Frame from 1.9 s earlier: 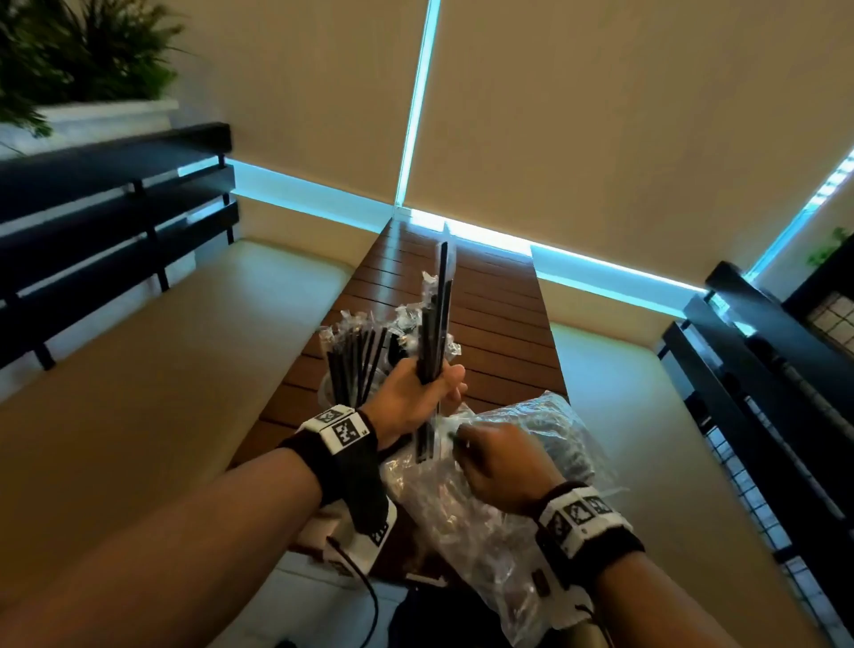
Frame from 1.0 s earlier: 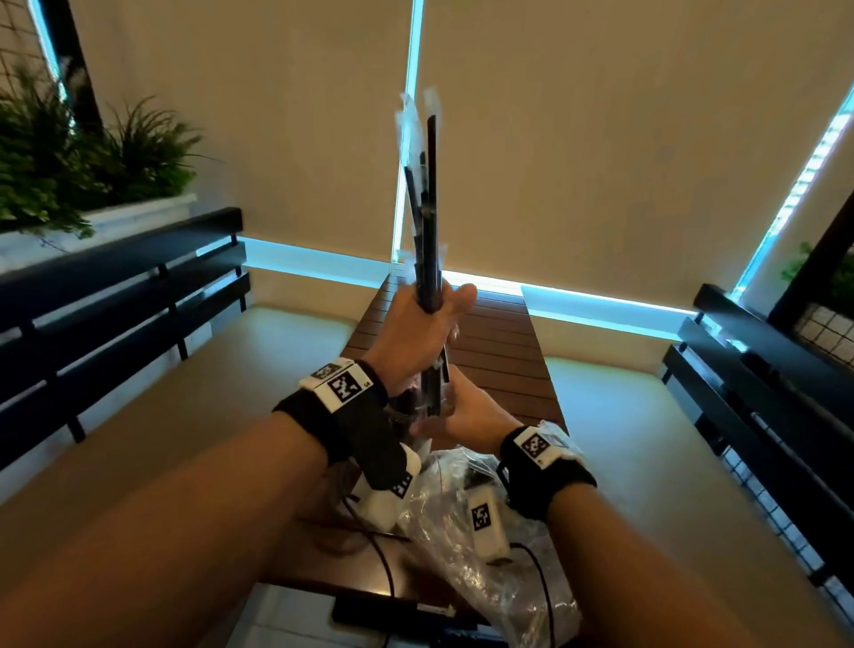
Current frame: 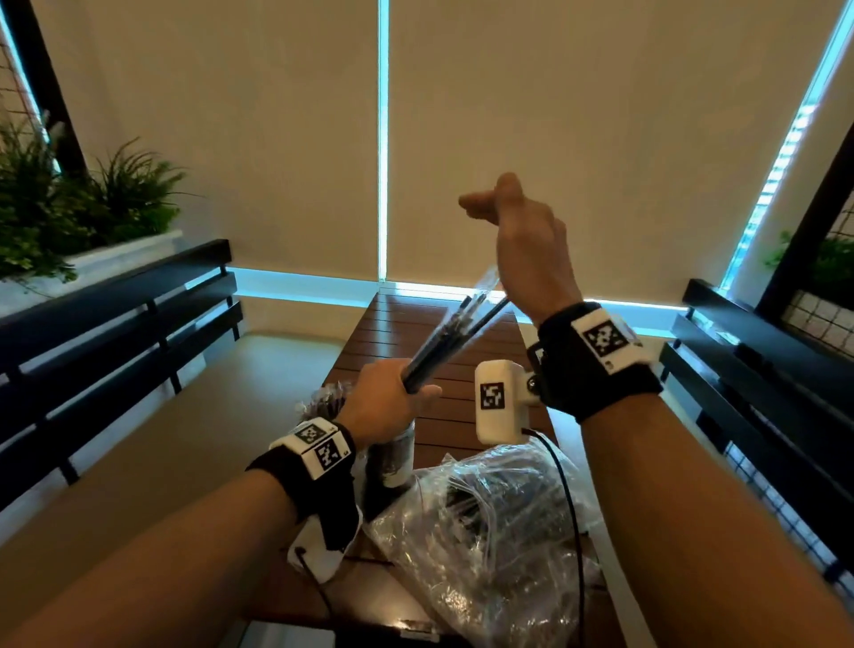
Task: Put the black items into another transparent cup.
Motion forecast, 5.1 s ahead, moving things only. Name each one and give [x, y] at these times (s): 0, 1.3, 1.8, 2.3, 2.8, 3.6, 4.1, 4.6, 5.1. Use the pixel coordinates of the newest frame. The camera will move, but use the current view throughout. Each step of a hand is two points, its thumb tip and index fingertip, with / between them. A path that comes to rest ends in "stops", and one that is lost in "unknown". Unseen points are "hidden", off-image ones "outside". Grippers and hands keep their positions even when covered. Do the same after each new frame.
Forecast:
bundle of wrapped black straws: [427, 361] [318, 412] [314, 401] hidden hidden hidden hidden hidden hidden
clear plastic bag of straws: [507, 494] [507, 494] [507, 494] [507, 494] [507, 494] [505, 481] [501, 472] [487, 468] [479, 460]
left hand: [440, 386]/[410, 395] [350, 398]/[343, 422] [364, 383]/[295, 329] [345, 389]/[335, 382] [344, 433]/[344, 386] [426, 519]/[431, 495] [420, 487]/[424, 484] [411, 486]/[416, 492] [414, 481]/[413, 489]
right hand: [503, 178]/[455, 199] [324, 464]/[337, 449] [323, 459]/[335, 453] [314, 459]/[338, 432] [330, 465]/[339, 447] [447, 503]/[449, 507] [457, 499]/[452, 489] [466, 504]/[460, 494] [434, 495]/[432, 485]

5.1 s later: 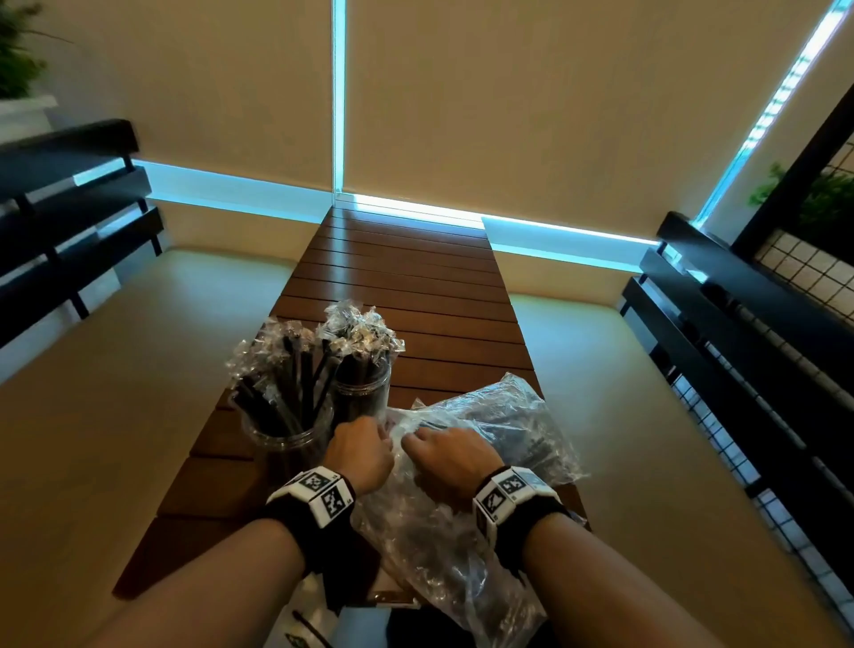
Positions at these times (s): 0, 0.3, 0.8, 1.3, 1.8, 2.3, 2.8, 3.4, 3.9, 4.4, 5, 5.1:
bundle of wrapped black straws: hidden [397, 406] [391, 331] [401, 372] [380, 359] [366, 304] [222, 62] [342, 216] [351, 167] [378, 173] [339, 249] [338, 281]
clear plastic bag of straws: [491, 430] [517, 433] [505, 493] stops
single wrapped black straw: hidden [421, 462] [406, 472] [392, 482] [373, 480] [389, 395] [442, 307] [434, 312] hidden hidden hidden hidden
left hand: [390, 437]/[389, 446] [394, 459]/[394, 428] [420, 385]/[438, 382] [436, 371]/[433, 396] [415, 357]/[415, 386] [411, 296]/[411, 332] [310, 22]/[277, 118] [387, 194]/[376, 251] [398, 137]/[388, 200] [479, 123]/[419, 212] [407, 258]/[362, 303] [383, 296]/[323, 329]
right hand: [417, 456]/[414, 444] [402, 400]/[419, 405] [366, 332]/[385, 331] [420, 492]/[406, 467] [392, 469]/[385, 443] [403, 407]/[407, 413] [408, 350]/[414, 375] [427, 299]/[419, 305] [352, 328]/[379, 249] [362, 380]/[359, 356] [438, 194]/[369, 245] [523, 31]/[425, 73]

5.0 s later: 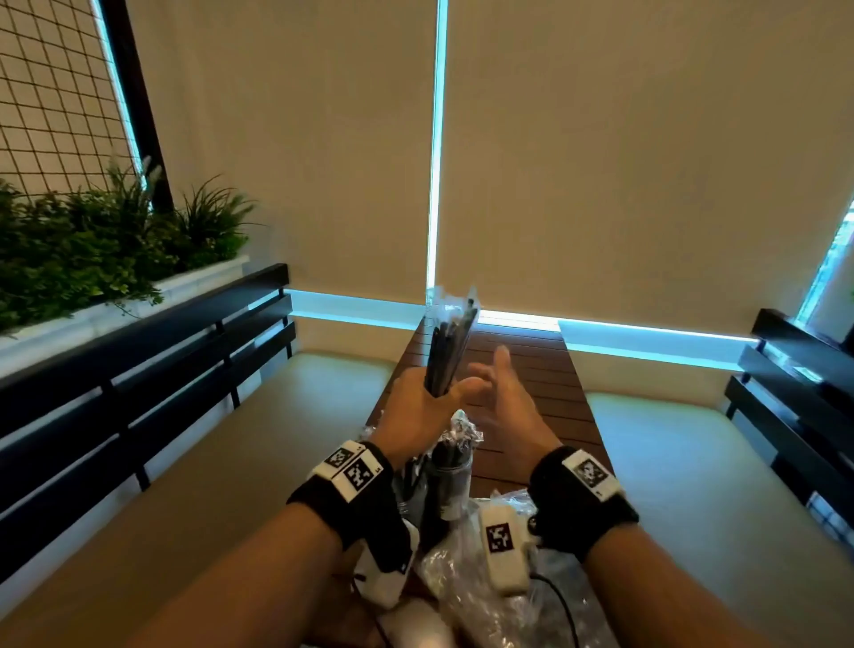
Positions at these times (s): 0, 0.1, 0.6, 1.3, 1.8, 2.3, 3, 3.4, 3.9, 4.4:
bundle of wrapped black straws: [440, 371] [438, 390] [427, 342] [402, 439] hidden hidden hidden hidden hidden hidden
clear plastic bag of straws: [514, 521] [514, 521] [514, 521] [514, 521] [514, 521] [514, 521] [547, 508] [557, 507] [586, 457] [598, 462]
left hand: [481, 377]/[453, 404] [467, 400]/[428, 420] [455, 363]/[460, 345] [393, 493]/[391, 422] [427, 434]/[408, 410] [415, 437]/[411, 424] [461, 526]/[467, 525] [484, 543]/[480, 547] [546, 437]/[548, 449] [564, 415]/[566, 430]
right hand: [499, 340]/[458, 366] [532, 278]/[489, 281] [372, 327]/[401, 295] [399, 394]/[407, 401] [376, 458]/[391, 437] [420, 470]/[417, 457] [506, 530]/[494, 525] [519, 536]/[508, 535] [569, 463]/[580, 424] [573, 459]/[568, 440]

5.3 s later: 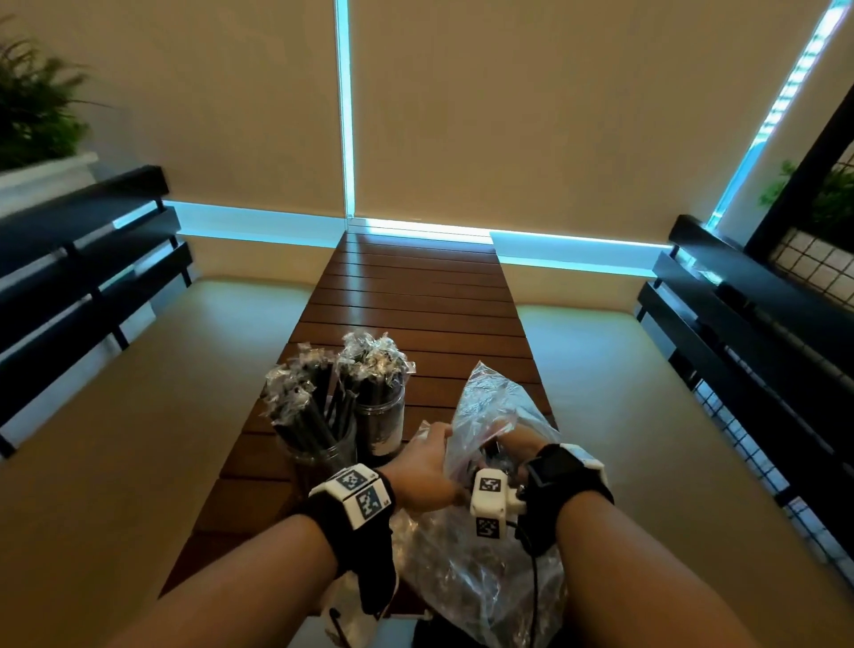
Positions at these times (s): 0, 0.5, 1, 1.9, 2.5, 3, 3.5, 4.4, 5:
bundle of wrapped black straws: hidden hidden [484, 410] [538, 380] [486, 354] [411, 351] [480, 377] [499, 342] [356, 240]
clear plastic bag of straws: [494, 421] [497, 417] [489, 388] [470, 364] [445, 425] [457, 424] stops
single wrapped black straw: hidden hidden hidden hidden hidden [543, 467] [575, 477] [538, 322] hidden
left hand: [478, 493]/[456, 434] [453, 461]/[451, 453] [465, 413]/[456, 404] [454, 394]/[467, 387] [400, 481]/[389, 485] [457, 352]/[453, 373] [510, 378]/[497, 392] [540, 342]/[525, 359] [420, 217]/[384, 250]
right hand: [483, 439]/[473, 435] [488, 451]/[486, 452] [475, 430]/[472, 429] [539, 443]/[555, 458] [475, 427]/[482, 425] [406, 443]/[419, 391] [539, 489]/[545, 454] [536, 345]/[538, 348] [343, 435]/[349, 402]

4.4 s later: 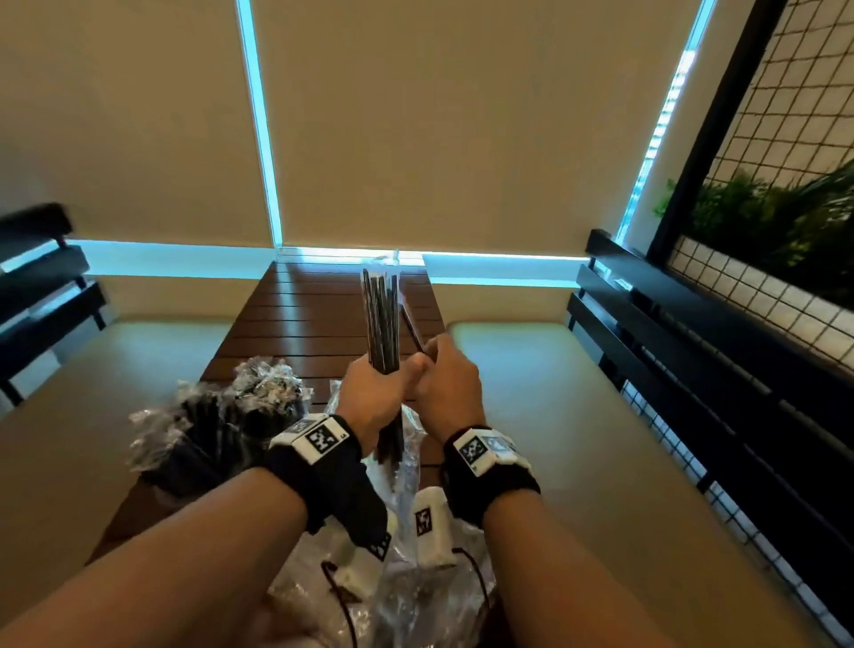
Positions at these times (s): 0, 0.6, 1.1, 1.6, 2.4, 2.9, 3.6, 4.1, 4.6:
bundle of wrapped black straws: [384, 358] [175, 262] [121, 329] [83, 356] [104, 365] [152, 412] [168, 406] hidden hidden
clear plastic bag of straws: [394, 448] [394, 448] [394, 448] [394, 448] [394, 448] [394, 448] [394, 448] [394, 448] [366, 461]
left hand: [423, 355]/[414, 372] [230, 234]/[192, 270] [185, 348]/[111, 373] [193, 382]/[132, 381] [166, 356]/[137, 379] [199, 405]/[172, 425] [213, 399]/[201, 348] [211, 396]/[208, 374] [286, 422]/[297, 406]
right hand: [422, 357]/[423, 360] [187, 472]/[197, 435] [218, 310]/[190, 283] outside [163, 494]/[200, 430] [210, 461]/[207, 433] [203, 470]/[214, 425] [209, 443]/[207, 417] [350, 449]/[340, 453]

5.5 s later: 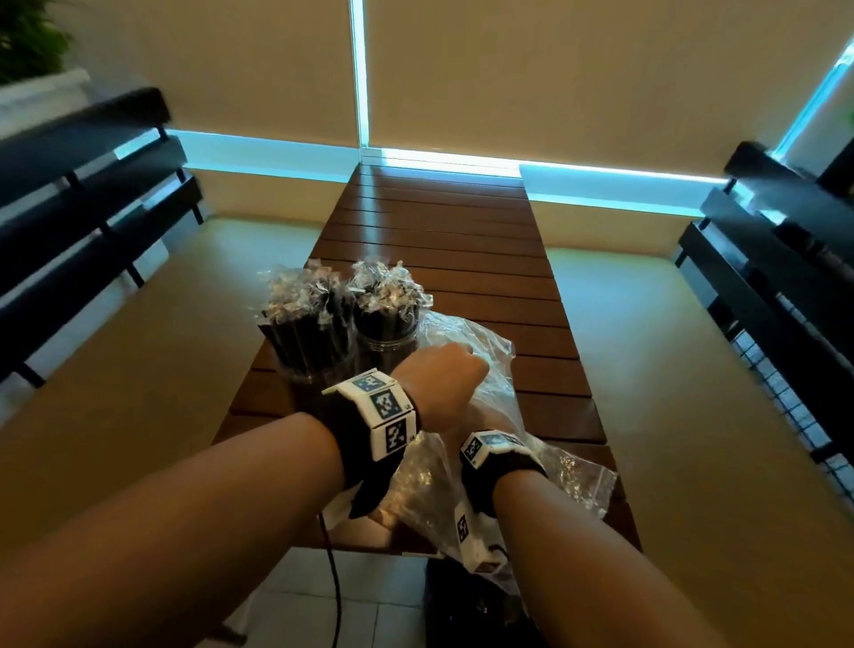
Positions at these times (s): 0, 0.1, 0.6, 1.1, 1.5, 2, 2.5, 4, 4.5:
bundle of wrapped black straws: hidden hidden hidden [498, 353] [582, 306] [417, 224] [252, 101] [275, 276] hidden
clear plastic bag of straws: [474, 367] [476, 365] [480, 355] [473, 358] [485, 369] [324, 358] stops
left hand: [483, 398]/[476, 380] [478, 400]/[476, 386] [465, 375]/[464, 363] [440, 312]/[443, 299] [447, 322]/[445, 315] [461, 156]/[459, 201] outside/[255, 39] [328, 280]/[269, 222] [320, 306]/[313, 255]
right hand: [447, 438]/[450, 417] [446, 426]/[449, 408] [462, 403]/[445, 407] [495, 393]/[510, 397] [588, 373]/[605, 386] [424, 310]/[449, 309] [272, 334]/[295, 324] [305, 357]/[320, 379] [311, 367]/[313, 369]

